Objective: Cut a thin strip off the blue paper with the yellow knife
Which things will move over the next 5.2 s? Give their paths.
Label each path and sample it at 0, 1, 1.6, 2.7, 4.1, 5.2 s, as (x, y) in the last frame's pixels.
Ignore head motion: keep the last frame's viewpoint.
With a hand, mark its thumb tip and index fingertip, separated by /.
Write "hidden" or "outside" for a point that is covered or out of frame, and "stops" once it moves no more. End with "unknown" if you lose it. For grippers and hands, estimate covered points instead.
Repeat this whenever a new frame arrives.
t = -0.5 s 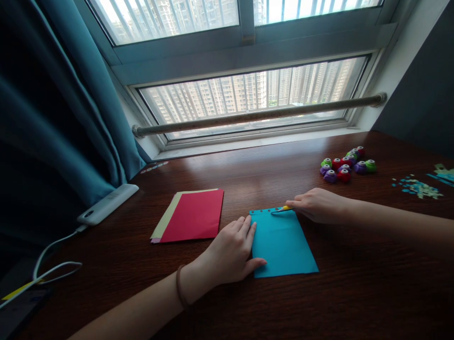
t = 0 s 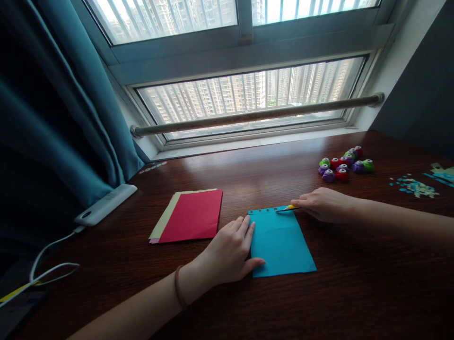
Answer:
yellow utility knife: (292, 207) (307, 205) (311, 206) (377, 204) (385, 194) (408, 208)
right hand: (305, 209)/(294, 209) (320, 207)/(307, 206) (322, 207)/(310, 208) (361, 191)/(361, 191) (368, 193)/(366, 191) (293, 207)/(294, 208)

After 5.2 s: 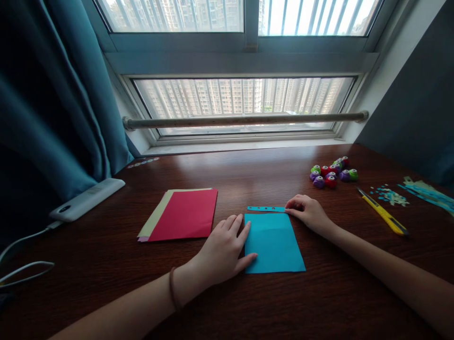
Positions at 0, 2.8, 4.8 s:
blue paper sheet: (273, 242) (271, 241) (271, 230)
thin blue paper strip with holes: (267, 209) (436, 193) hidden
left hand: (256, 256)/(251, 223) (254, 250)/(252, 223) (258, 264)/(258, 229)
right hand: (286, 210)/(287, 210) (453, 204)/outside unknown

